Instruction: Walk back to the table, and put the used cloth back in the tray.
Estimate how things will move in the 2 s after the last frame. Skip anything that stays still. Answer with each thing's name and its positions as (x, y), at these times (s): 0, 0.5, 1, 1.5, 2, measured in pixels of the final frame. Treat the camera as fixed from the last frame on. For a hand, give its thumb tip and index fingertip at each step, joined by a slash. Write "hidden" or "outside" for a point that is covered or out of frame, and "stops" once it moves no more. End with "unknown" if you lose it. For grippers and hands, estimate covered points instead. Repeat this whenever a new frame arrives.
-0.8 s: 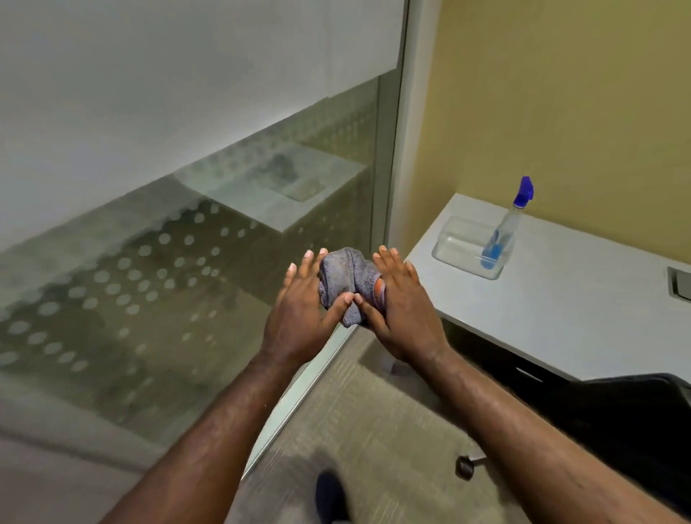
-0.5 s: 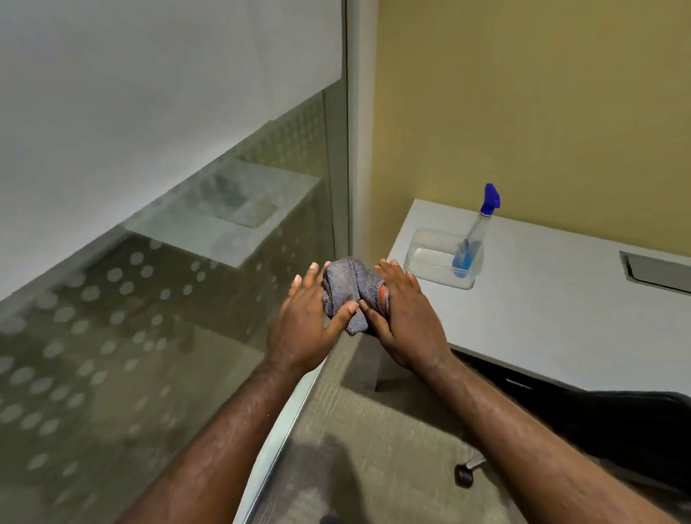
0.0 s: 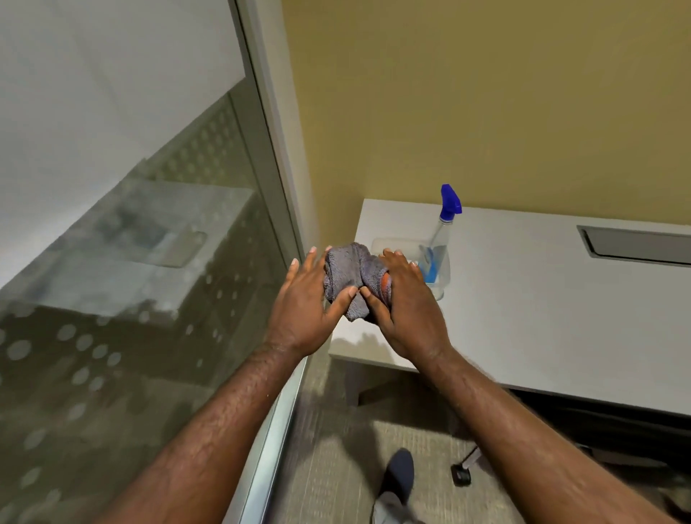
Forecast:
gray cloth: (355, 279) (394, 232) (392, 247) (390, 262) (389, 261)
left hand: (354, 286)/(332, 251) (397, 230)/(377, 212) (394, 244)/(383, 231) (389, 256)/(382, 252) (376, 252)/(375, 247)
right hand: (362, 287)/(383, 249) (402, 235)/(415, 219) (396, 256)/(402, 257) (394, 259)/(398, 269) (400, 262)/(410, 269)

